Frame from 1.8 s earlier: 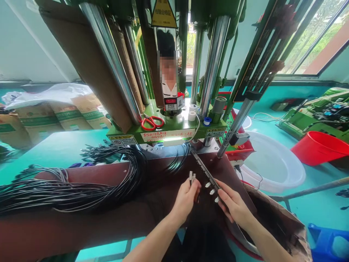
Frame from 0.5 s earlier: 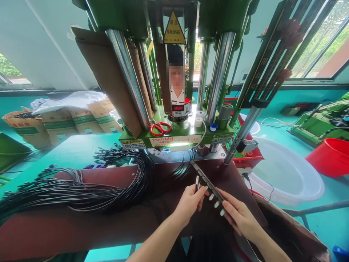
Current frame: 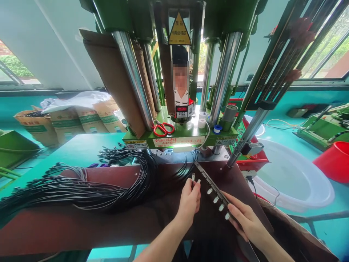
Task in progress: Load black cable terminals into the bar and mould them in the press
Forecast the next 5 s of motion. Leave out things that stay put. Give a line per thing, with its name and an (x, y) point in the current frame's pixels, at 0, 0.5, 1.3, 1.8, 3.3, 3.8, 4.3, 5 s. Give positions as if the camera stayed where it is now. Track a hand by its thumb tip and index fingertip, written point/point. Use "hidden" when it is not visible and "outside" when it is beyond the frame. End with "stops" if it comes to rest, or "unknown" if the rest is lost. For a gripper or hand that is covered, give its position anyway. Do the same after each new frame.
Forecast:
metal terminal bar: (213, 185) (212, 185) (211, 187) (210, 188) (212, 178) stops
small bunch of black cables: (206, 222) (205, 222) (205, 223) (203, 222) (210, 214) stops
left hand: (201, 180)/(196, 189) (206, 182)/(201, 189) (201, 181)/(194, 193) (199, 182)/(193, 194) (177, 170)/(178, 169) (178, 172)/(178, 173) stops
right hand: (228, 202)/(220, 192) (226, 203)/(219, 192) (228, 203)/(219, 193) (226, 205)/(218, 194) (231, 178)/(228, 179) (231, 180)/(227, 181) stops

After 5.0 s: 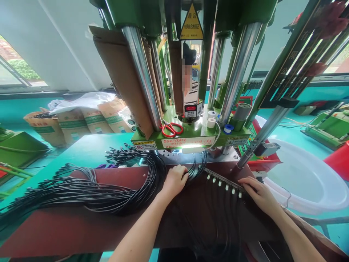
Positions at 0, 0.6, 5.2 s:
small bunch of black cables: (196, 169) (196, 169) (196, 201)
left hand: (187, 174)/(187, 174) (187, 174)/(187, 174) (214, 216)/(214, 231)
right hand: (244, 184)/(239, 183) (244, 184)/(239, 184) (211, 141)/(209, 144)

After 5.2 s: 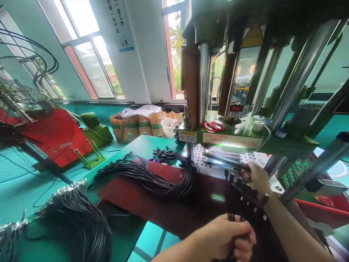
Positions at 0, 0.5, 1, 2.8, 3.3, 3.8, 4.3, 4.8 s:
metal terminal bar: (228, 162) (238, 175) (249, 189) hidden hidden hidden hidden hidden
small bunch of black cables: (261, 237) (261, 237) (261, 237) (234, 170) (231, 177) (227, 177) (227, 179) (230, 182)
small bunch of black cables: (233, 207) (161, 155) (180, 158) hidden hidden hidden hidden hidden
left hand: (251, 229)/(251, 241) (160, 148)/(164, 149) (180, 157)/(173, 161) (235, 166)/(237, 168) (218, 157)/(217, 157) (211, 158)/(212, 158) (218, 158)/(217, 158) (226, 158)/(225, 157)

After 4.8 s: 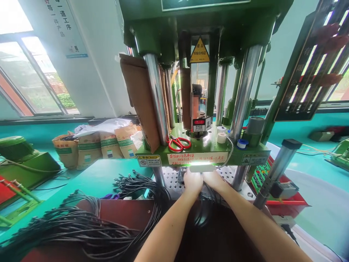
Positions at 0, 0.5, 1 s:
small bunch of black cables: (205, 202) (204, 199) (202, 195)

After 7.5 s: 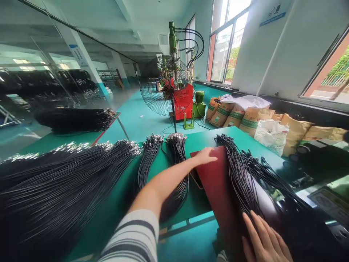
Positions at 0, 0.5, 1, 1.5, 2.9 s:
thick bundle of black cables with metal plugs: (179, 178) (179, 178) (178, 175) (183, 167) (169, 129)
left hand: (218, 159)/(214, 150) (161, 230)/(167, 194) (161, 199)/(162, 190) (161, 183)/(167, 178) (142, 132)/(146, 130)
right hand: (249, 237)/(247, 214) (249, 235)/(246, 215) (250, 237)/(247, 216) (252, 237)/(247, 216) (170, 177)/(162, 176)

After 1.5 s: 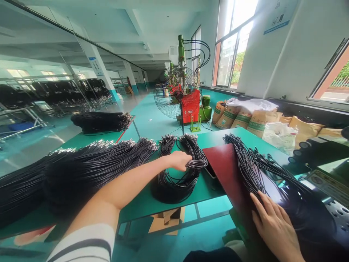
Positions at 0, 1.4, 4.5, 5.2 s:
thick bundle of black cables with metal plugs: (195, 162) (184, 127) (255, 249) outside
left hand: (182, 168)/(186, 165) (171, 127)/(173, 125) (231, 168)/(238, 171) unknown
right hand: (258, 209)/(254, 194) (191, 162)/(181, 164) unknown

